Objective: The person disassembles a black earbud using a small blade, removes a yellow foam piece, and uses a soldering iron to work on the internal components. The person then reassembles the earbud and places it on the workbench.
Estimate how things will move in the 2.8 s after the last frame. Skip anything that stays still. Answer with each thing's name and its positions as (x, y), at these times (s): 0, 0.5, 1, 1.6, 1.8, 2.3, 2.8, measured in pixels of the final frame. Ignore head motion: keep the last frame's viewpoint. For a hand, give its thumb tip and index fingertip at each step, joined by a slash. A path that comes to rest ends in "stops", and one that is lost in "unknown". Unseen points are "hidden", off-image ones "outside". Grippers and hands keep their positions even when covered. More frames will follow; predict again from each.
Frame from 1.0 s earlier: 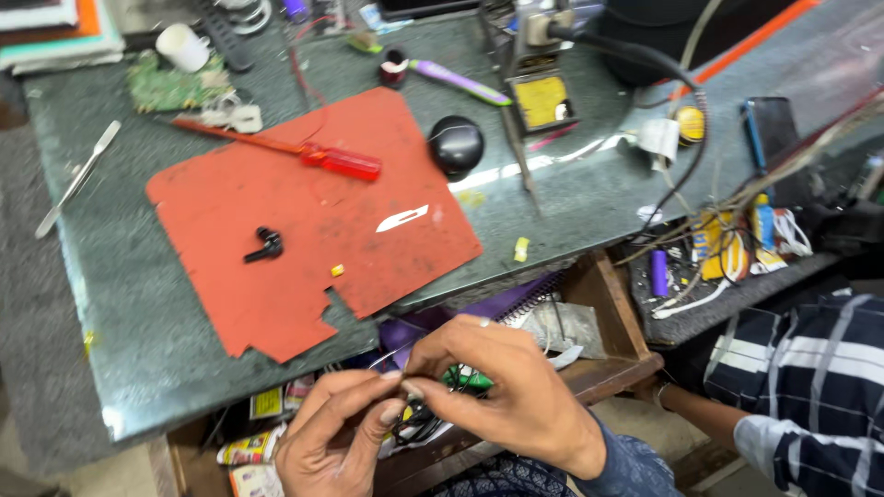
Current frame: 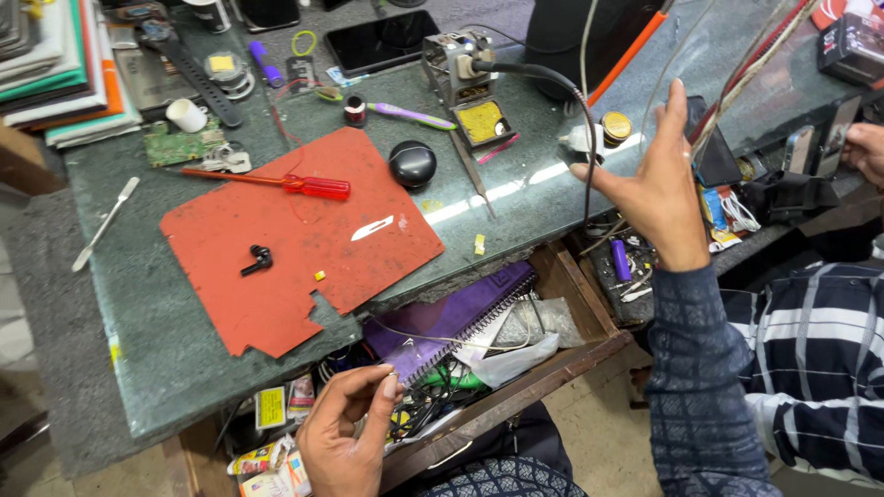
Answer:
grey test leads with red tip: hidden (708, 184) (765, 321) (588, 419) (579, 398) (500, 339) (491, 364)
left hand: (390, 384)/(387, 370) (389, 385)/(384, 375) (386, 390)/(384, 379) (384, 399)/(382, 372) (398, 407)/(393, 386) stops
right hand: (583, 163)/(678, 78) (722, 218)/(695, 220) (752, 380)/(724, 388) outside/(543, 488) (521, 462)/(505, 461) (461, 360)/(446, 353) (429, 385)/(445, 380)

